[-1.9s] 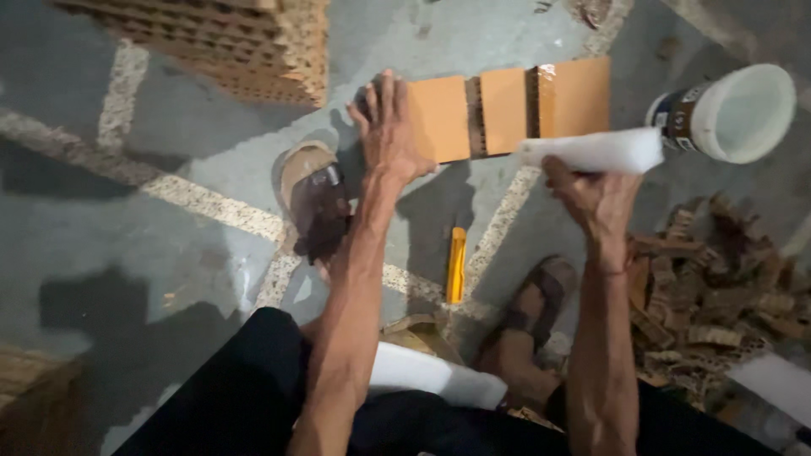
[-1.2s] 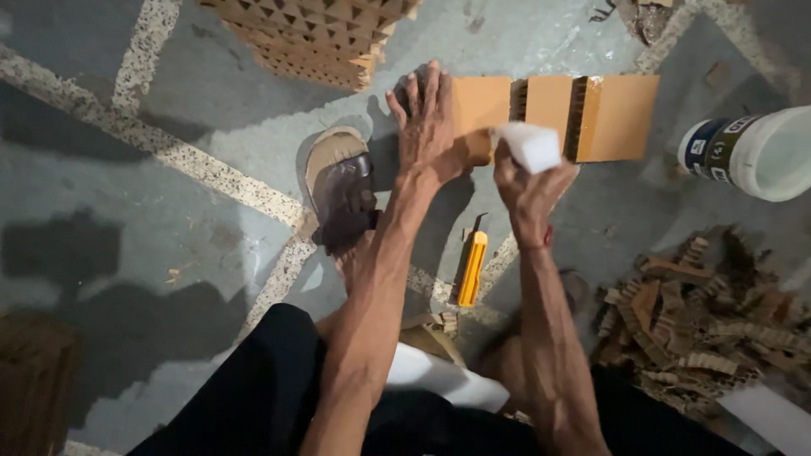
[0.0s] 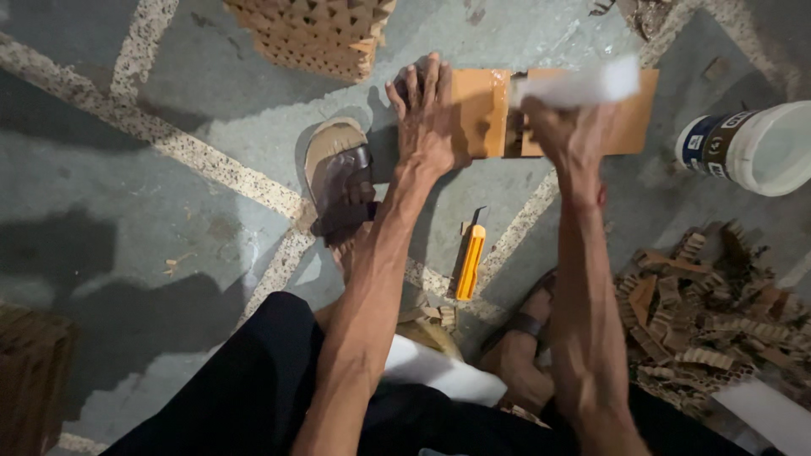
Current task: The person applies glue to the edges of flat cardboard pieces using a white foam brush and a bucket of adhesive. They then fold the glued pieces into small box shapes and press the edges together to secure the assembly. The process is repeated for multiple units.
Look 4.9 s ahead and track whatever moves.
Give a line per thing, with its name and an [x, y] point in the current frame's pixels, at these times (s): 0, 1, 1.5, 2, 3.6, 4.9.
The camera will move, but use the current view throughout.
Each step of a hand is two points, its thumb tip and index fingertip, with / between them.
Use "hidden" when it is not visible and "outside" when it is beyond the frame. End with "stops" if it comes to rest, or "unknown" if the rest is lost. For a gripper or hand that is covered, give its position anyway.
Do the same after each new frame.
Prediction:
white foam brush: [580, 85] [550, 149] [705, 264] [651, 240] hidden outside
three-panel honeycomb cardboard strip: [546, 113] [561, 111] outside hidden hidden [713, 138]
three-panel honeycomb cardboard strip: hidden hidden hidden hidden outside [523, 147]
left hand: [460, 137]/[442, 58] [464, 155]/[454, 63] [643, 119]/outside unknown
right hand: [536, 92]/[547, 76] [529, 158]/[531, 160] [671, 242]/[659, 234] [623, 217]/[615, 221] [612, 120]/[628, 110] [807, 203]/outside

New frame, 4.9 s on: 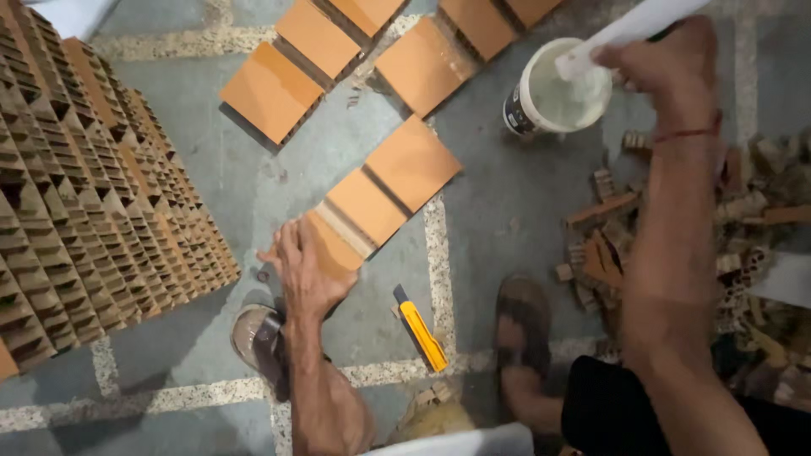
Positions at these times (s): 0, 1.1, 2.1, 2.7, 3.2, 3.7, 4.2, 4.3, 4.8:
white foam brush: [631, 32] [408, 166] [402, 160] [418, 165] [463, 211] [472, 206] [619, 64] [597, 58] [623, 60]
three-panel honeycomb cardboard strip: [366, 206] [406, 202] [413, 203] [413, 206] [394, 191] [382, 191] [379, 207] [384, 207] [381, 213]
left hand: [358, 268]/[307, 218] [391, 265]/[336, 200] [389, 275]/[337, 205] [386, 264]/[334, 206] [383, 256]/[325, 204] [372, 252]/[314, 203] [394, 255]/[329, 187] [405, 250]/[343, 180] [403, 249]/[354, 185]
right hand: [607, 57]/[622, 55] [379, 186]/[389, 172] [382, 184]/[395, 162] [390, 192]/[403, 170] [435, 242]/[442, 222] [449, 234]/[456, 209] [584, 84]/[599, 69] [573, 82]/[586, 70] [601, 77]/[615, 66]

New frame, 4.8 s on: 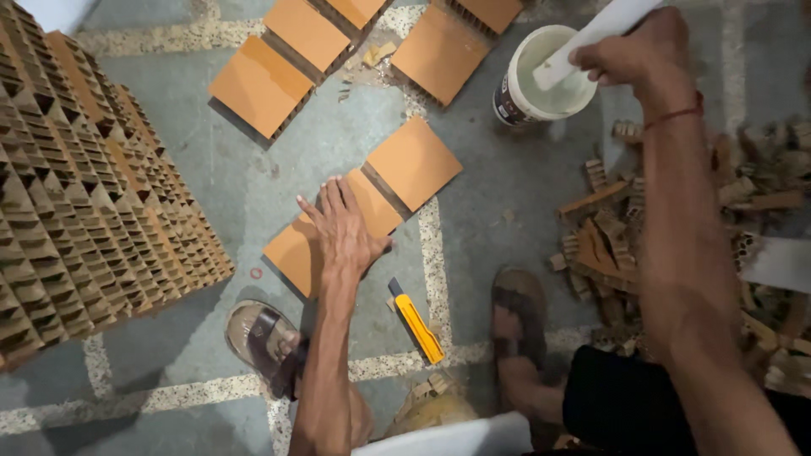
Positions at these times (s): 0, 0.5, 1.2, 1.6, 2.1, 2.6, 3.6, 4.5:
white foam brush: [601, 35] [558, 117] [419, 142] [452, 169] [449, 170] [454, 172] [485, 184] [582, 29]
three-panel honeycomb cardboard strip: [366, 206] [369, 205] [378, 208] [375, 206] [374, 209] [365, 203] [360, 200] [355, 194]
left hand: [390, 241]/[337, 179] [392, 233]/[329, 171] [400, 246]/[340, 180] [398, 246]/[338, 181] [399, 248]/[337, 187] [399, 237]/[317, 186] [387, 229]/[312, 177] [303, 260]/[274, 243]
right hand: [579, 54]/[593, 42] [538, 141]/[536, 137] [395, 164]/[401, 139] [435, 194]/[440, 179] [435, 196]/[442, 173] [436, 200]/[442, 180] [463, 217]/[467, 190] [583, 32]/[593, 27]

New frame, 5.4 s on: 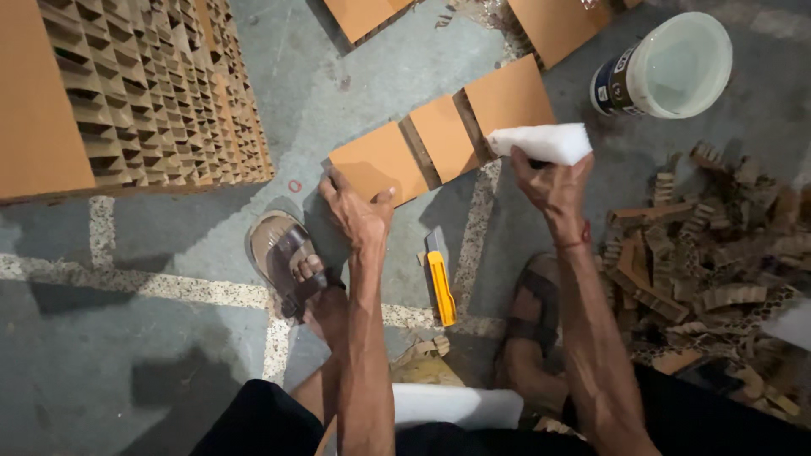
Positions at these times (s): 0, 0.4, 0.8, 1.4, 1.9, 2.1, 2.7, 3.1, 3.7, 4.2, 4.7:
white foam brush: [541, 142] [513, 84] [506, 59] [550, 138] [437, 193] [430, 177] [411, 117] [457, 135] [442, 168] [432, 157] [588, 216]
three-panel honeycomb cardboard strip: [444, 137] [445, 136] [444, 139] [446, 141] [439, 137] [438, 134] [441, 143] [441, 128] [440, 133] [441, 135] [444, 157]
left hand: [391, 191]/[333, 166] [393, 192]/[333, 166] [393, 192]/[331, 166] [394, 190]/[333, 170] [395, 190]/[336, 172] [396, 184]/[333, 170] [393, 186]/[337, 168] [397, 185]/[335, 167] [396, 185]/[334, 168] [395, 189]/[329, 165] [392, 224]/[353, 153]
right hand: [512, 148]/[520, 139] [487, 90]/[498, 88] [489, 78]/[492, 70] [528, 156]/[531, 140] [409, 199]/[414, 190] [408, 185]/[423, 174] [398, 142]/[406, 129] [435, 156]/[439, 149] [428, 188]/[433, 176] [426, 160]/[425, 151] [536, 219]/[541, 219]

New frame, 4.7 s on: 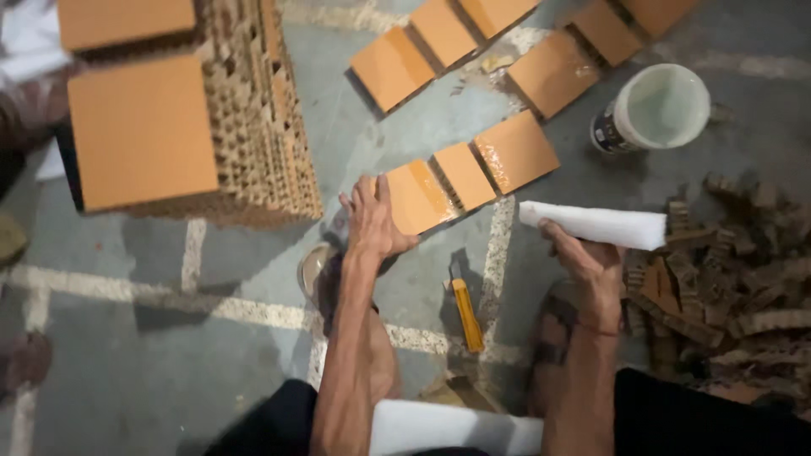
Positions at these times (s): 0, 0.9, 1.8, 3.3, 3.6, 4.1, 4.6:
white foam brush: [593, 224] [611, 184] [653, 192] [788, 84] [703, 142] [493, 193] [467, 145]
three-panel honeycomb cardboard strip: [464, 176] hidden outside stops
three-panel honeycomb cardboard strip: hidden hidden hidden [511, 100] [455, 158] [462, 162] [470, 179]
right hand: [545, 226]/[551, 228] [562, 184]/[578, 180] [604, 187]/[639, 177] [773, 92]/[769, 101] [702, 148]/[695, 154] [471, 203]/[482, 192] [441, 160]/[448, 152]

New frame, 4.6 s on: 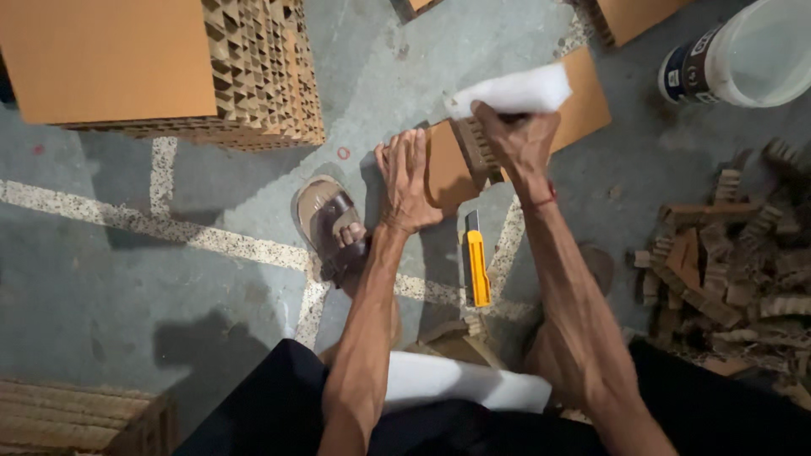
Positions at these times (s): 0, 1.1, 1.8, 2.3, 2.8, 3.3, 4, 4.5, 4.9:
white foam brush: [512, 94] [500, 82] [538, 173] outside [795, 61] outside [586, 124] [585, 156] [573, 142]
three-panel honeycomb cardboard strip: [504, 133] [501, 124] [499, 130] [483, 127] [481, 134] [491, 140] [493, 149] stops
left hand: [454, 197]/[419, 130] [460, 192]/[417, 129] [451, 198]/[415, 130] [477, 186]/[454, 83] [487, 177]/[477, 77] [491, 183]/[485, 92] [501, 193]/[487, 111] stops
right hand: [479, 109]/[487, 100] [469, 100]/[477, 97] [517, 187]/[523, 175] outside [744, 85]/[779, 67] outside [553, 116]/[555, 107] [563, 163]/[569, 150] [554, 148]/[561, 134]

